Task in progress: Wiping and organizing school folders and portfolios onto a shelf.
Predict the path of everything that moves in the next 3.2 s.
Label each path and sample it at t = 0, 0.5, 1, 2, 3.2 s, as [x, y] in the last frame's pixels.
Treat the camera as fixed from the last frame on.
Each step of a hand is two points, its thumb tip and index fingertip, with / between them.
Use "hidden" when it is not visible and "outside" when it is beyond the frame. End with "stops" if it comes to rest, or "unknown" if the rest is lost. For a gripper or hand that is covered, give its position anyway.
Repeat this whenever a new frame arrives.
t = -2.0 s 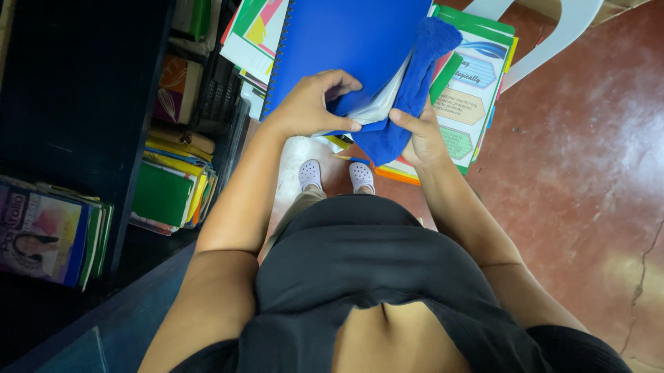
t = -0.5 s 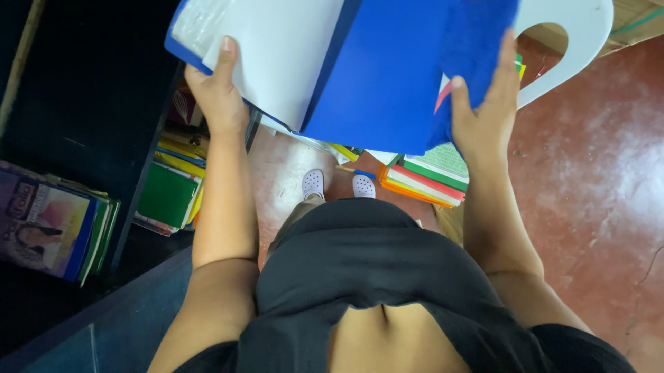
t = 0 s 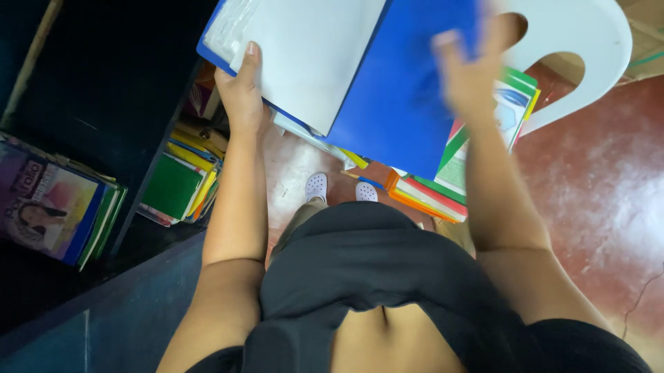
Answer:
blue spiral-bound clear book: [353, 67] [384, 84] [404, 88] [438, 98] [399, 94]
blue cleaning cloth: [451, 57] [375, 55] [379, 66] [482, 66] [501, 84]
left hand: [250, 50]/[250, 44] [267, 70]/[270, 68] [271, 71]/[228, 63] [398, 114]/[417, 96] [370, 105]/[374, 75]
right hand: [445, 41]/[484, 4] [374, 106]/[390, 60] [380, 113]/[392, 74] [475, 72]/[483, 53] [504, 83]/[512, 74]

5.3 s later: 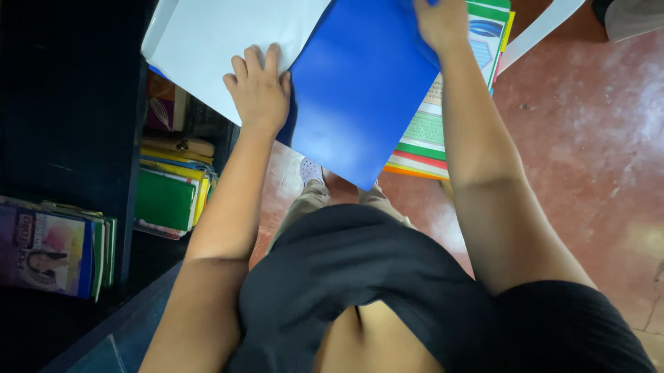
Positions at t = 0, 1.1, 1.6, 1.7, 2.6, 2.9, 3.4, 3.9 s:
blue spiral-bound clear book: [306, 57] [302, 61] [296, 66] [295, 67] [290, 49] [266, 41] [262, 27] [300, 34]
blue cleaning cloth: [420, 31] [363, 82] [429, 85] [435, 92] [401, 72] [375, 66] [309, 73] [370, 56]
left hand: [285, 73]/[273, 46] [281, 51]/[270, 23] [282, 63]/[264, 23] [277, 75]/[267, 43] [303, 133]/[294, 104] [291, 107]/[295, 96] [242, 76]/[193, 68] [234, 28]/[205, 25]
right hand: outside [335, 114]/[324, 89] [429, 94]/[438, 78] [445, 90]/[445, 81] [414, 63]/[406, 49] [401, 64]/[387, 51] [310, 84]/[317, 39] [371, 49]/[383, 31]

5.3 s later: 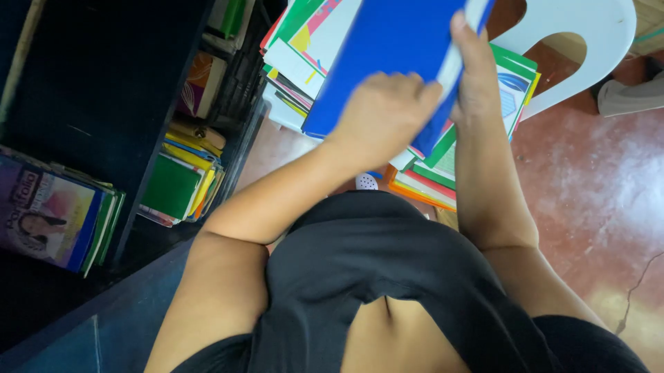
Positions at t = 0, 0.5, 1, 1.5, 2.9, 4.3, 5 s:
blue spiral-bound clear book: [394, 52] [431, 75] [419, 66] [285, 57] [107, 23] outside outside
blue cleaning cloth: [436, 130] [466, 159] [439, 138] [403, 112] [225, 16] hidden outside
left hand: [424, 103]/[424, 95] [362, 72]/[346, 58] [345, 69]/[338, 72] [212, 73]/[206, 69] [114, 96]/[111, 105] [74, 22]/[50, 10] [106, 45]/[73, 46]
right hand: [461, 28]/[454, 12] [459, 97]/[486, 76] [475, 76]/[484, 46] [358, 55]/outside [186, 21]/outside outside outside

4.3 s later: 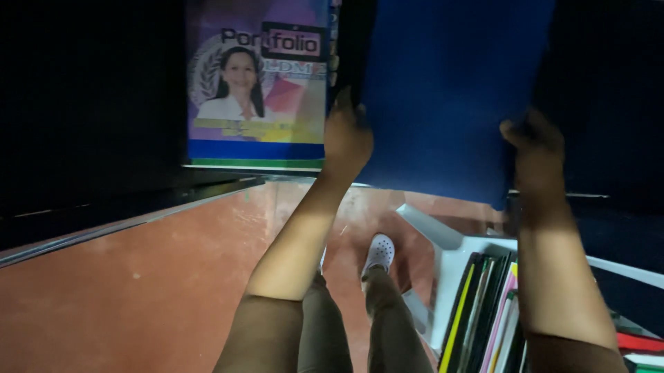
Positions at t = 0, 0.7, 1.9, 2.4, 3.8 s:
blue spiral-bound clear book: [451, 88] [406, 67] [397, 57] stops
blue cleaning cloth: hidden [475, 155] [443, 94] [459, 124] outside
left hand: [357, 112]/[354, 87] [346, 112]/[328, 87] [382, 135]/[367, 95] [403, 153]/[392, 109] [478, 251]/[472, 233]
right hand: [508, 132]/[528, 115] [441, 98]/[465, 92] [412, 144]/[425, 98] [451, 170]/[450, 128] outside

